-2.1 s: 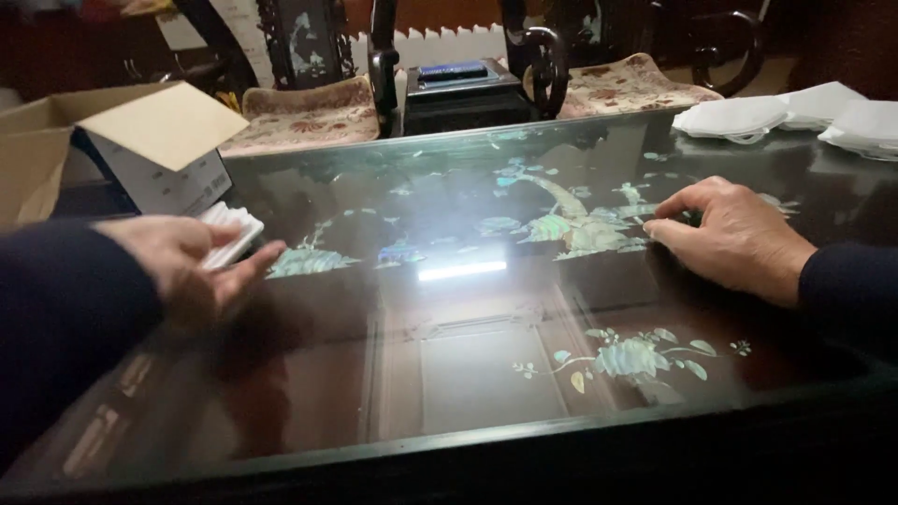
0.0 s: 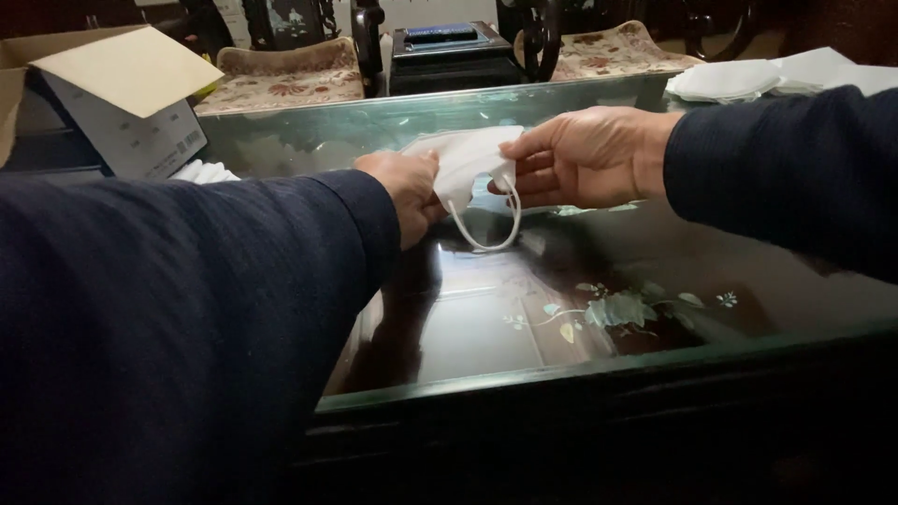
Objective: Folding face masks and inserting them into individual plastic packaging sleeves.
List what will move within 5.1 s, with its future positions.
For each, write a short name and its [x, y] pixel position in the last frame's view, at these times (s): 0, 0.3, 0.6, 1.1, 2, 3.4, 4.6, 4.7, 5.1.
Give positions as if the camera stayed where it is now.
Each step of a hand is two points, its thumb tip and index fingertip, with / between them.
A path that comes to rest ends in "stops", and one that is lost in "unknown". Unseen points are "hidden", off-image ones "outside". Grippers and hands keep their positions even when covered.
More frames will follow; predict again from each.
white folded face mask: [466, 157] [461, 142] [460, 143] [476, 177] [452, 175] [478, 171] [530, 164] [528, 167] [544, 171]
blue and white plastic mask pouch: hidden hidden hidden hidden hidden hidden [618, 137] [606, 137] [591, 155]
left hand: [448, 203]/[439, 157] [471, 170]/[472, 182] [456, 184]/[464, 186] [432, 170]/[449, 173] [459, 158]/[426, 176] [470, 168]/[453, 188] [524, 155]/[513, 168] [523, 159]/[512, 173] [540, 181]/[520, 175]
right hand: [496, 152]/[495, 157] [492, 160]/[497, 166] [489, 175]/[494, 167] [493, 170]/[492, 171] [476, 176]/[487, 161] unknown

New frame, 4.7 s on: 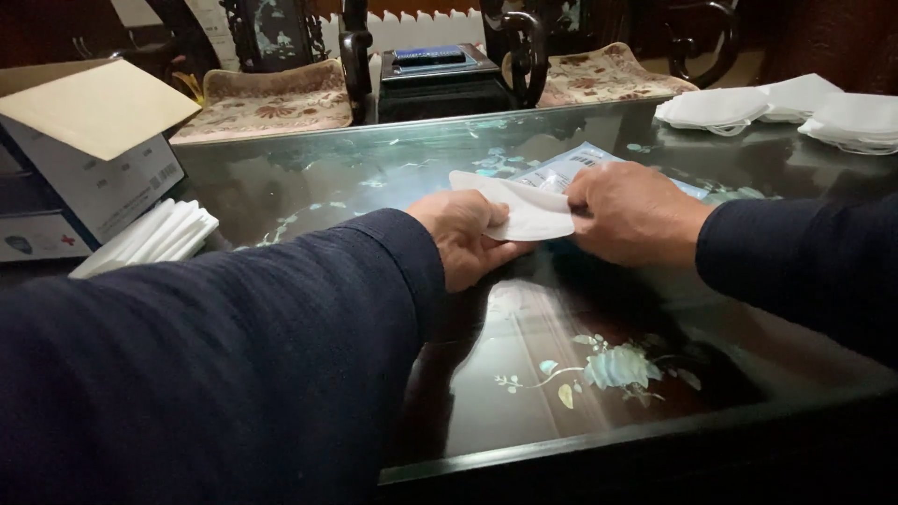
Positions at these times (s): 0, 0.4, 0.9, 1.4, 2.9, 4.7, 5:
white folded face mask: hidden hidden hidden hidden hidden [475, 234] [455, 229]
blue and white plastic mask pouch: [596, 180] [575, 204] [547, 221] [545, 217] [748, 190] [750, 181] [750, 181]
left hand: [511, 201]/[500, 212] [528, 224]/[508, 215] [505, 253]/[520, 217] [506, 235]/[509, 217] [134, 225]/[89, 246] [434, 251]/[404, 260] [389, 207]/[380, 195]
right hand: [563, 214]/[571, 225] [552, 208]/[546, 230] [525, 203]/[515, 220] [513, 209]/[492, 195] [712, 189]/[713, 175] [711, 193]/[716, 200] [664, 157]/[670, 130]

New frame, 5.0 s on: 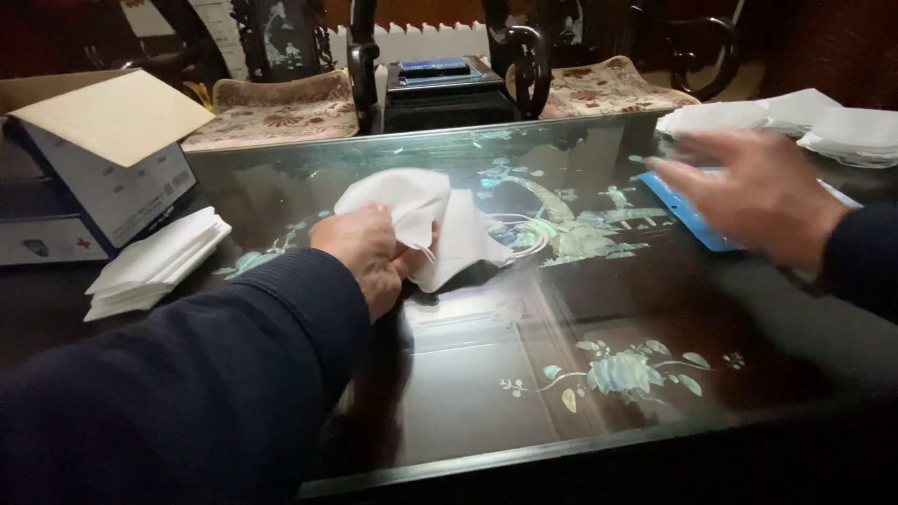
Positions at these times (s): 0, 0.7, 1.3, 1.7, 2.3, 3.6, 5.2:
white folded face mask: [400, 201] [508, 198] [517, 148] [479, 182] [490, 202] [489, 228] [527, 239]
white folded face mask: [462, 236] [480, 232] [215, 241] stops
blue and white plastic mask pouch: [744, 208] [744, 208] [744, 208] [744, 208] [744, 208] [739, 201] [579, 200]
left hand: [398, 214]/[390, 202] [497, 227]/[448, 206] [214, 207]/[166, 236] [485, 190]/[475, 201] [470, 219]/[473, 218] [478, 218]/[482, 220] [518, 220]/[516, 240]
right hand: [665, 169]/[671, 143] [532, 176]/[541, 184] [577, 132]/[552, 136] [508, 180]/[507, 190] [508, 208]/[514, 204] [684, 212]/[714, 213] [569, 196]/[564, 196]

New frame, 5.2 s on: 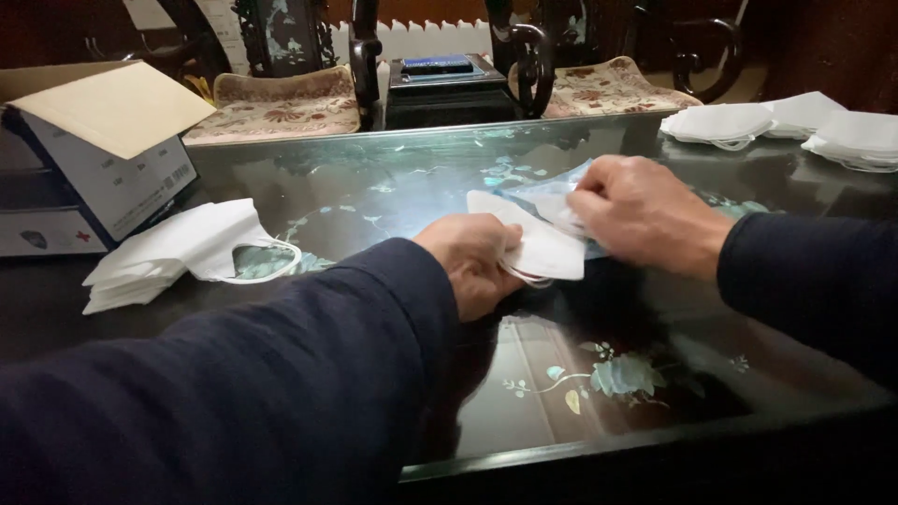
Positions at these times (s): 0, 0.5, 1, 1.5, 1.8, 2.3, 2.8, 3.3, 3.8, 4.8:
white folded face mask: [209, 234] [209, 234] [209, 234] [209, 234] [209, 234] [210, 242] [361, 161] [510, 214] [510, 211] [500, 226]
blue and white plastic mask pouch: [596, 203] [597, 242] [603, 248] [619, 244] [627, 241] [755, 214] [750, 195] stops
left hand: [522, 220]/[518, 240] [531, 266]/[500, 256] [575, 246]/[559, 240] [560, 231]/[534, 224] [507, 226]/[481, 229] [195, 266]/[116, 272] [317, 143]/[328, 145] [497, 189]/[484, 213] [501, 221]/[499, 233] [501, 239]/[476, 213]
right hand: [575, 197]/[569, 197] [553, 206]/[553, 222] [576, 204]/[564, 196] [560, 231]/[542, 215] [596, 236]/[575, 222] [744, 212]/[741, 201] [694, 137]/[693, 137] [516, 219]/[520, 220] [526, 225]/[528, 224] [540, 218]/[551, 203]

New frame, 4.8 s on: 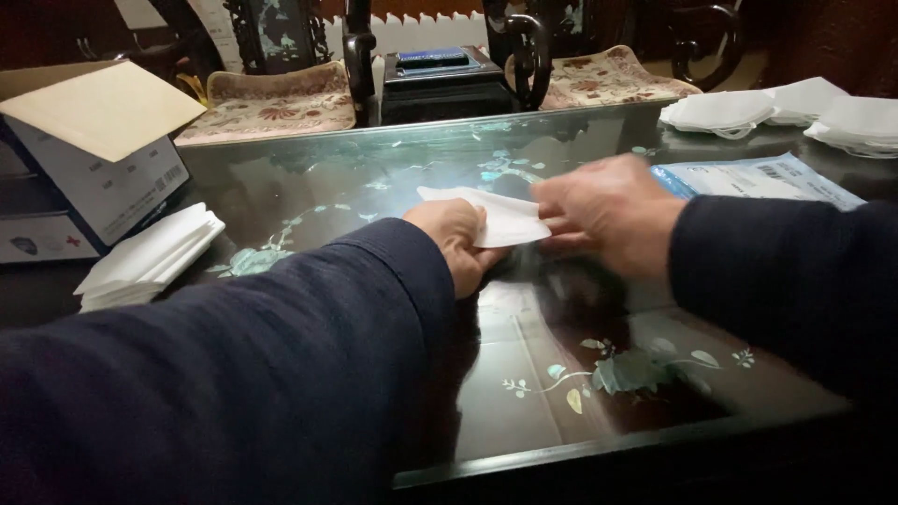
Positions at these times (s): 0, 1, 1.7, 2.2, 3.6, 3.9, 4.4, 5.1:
white folded face mask: [494, 217] [541, 205] [525, 231] hidden hidden hidden hidden hidden
white folded face mask: hidden hidden hidden hidden hidden hidden [160, 237] [491, 192]
blue and white plastic mask pouch: [755, 185] [609, 202] [580, 227] [576, 227] [750, 195] [765, 191] [739, 172] [739, 172]
left hand: [497, 231]/[471, 205] [525, 196]/[514, 204] [517, 270]/[496, 262] [544, 252]/[542, 211] [451, 233]/[454, 231] [360, 201]/[357, 196] [151, 262]/[94, 274] [448, 230]/[444, 219]
right hand: [535, 208]/[546, 193] [595, 211]/[585, 215] [537, 194]/[534, 207] [552, 204]/[544, 178] [736, 194]/[736, 180] [733, 192]/[739, 178] [733, 197]/[739, 181] [735, 190]/[766, 167]

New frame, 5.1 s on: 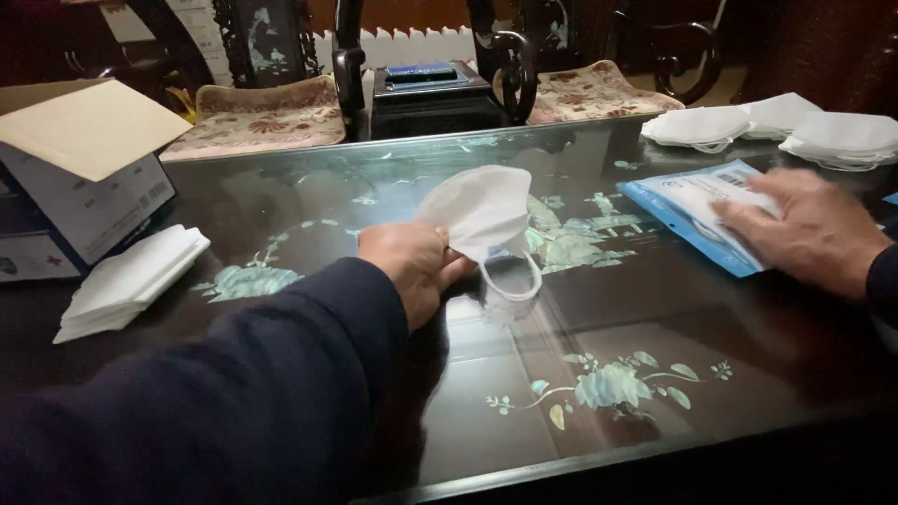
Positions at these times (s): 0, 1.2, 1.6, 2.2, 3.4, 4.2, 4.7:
white folded face mask: [480, 208] [479, 182] [493, 227] [491, 236] [541, 247] [509, 239] hidden
blue and white plastic mask pouch: [727, 213] [727, 213] [727, 213] [727, 213] [591, 227] [555, 254] [568, 254]
left hand: [438, 245]/[434, 234] [482, 231]/[493, 234] [424, 192]/[467, 217] [471, 226]/[481, 230] [525, 244]/[535, 237] [507, 202]/[510, 217] [521, 265]/[515, 239]
right hand: [717, 205]/[746, 182] [503, 219]/[505, 216] [518, 218]/[517, 215] [689, 174]/[694, 175] [582, 199]/[594, 233] [534, 211]/[534, 233] [540, 221]/[525, 199]

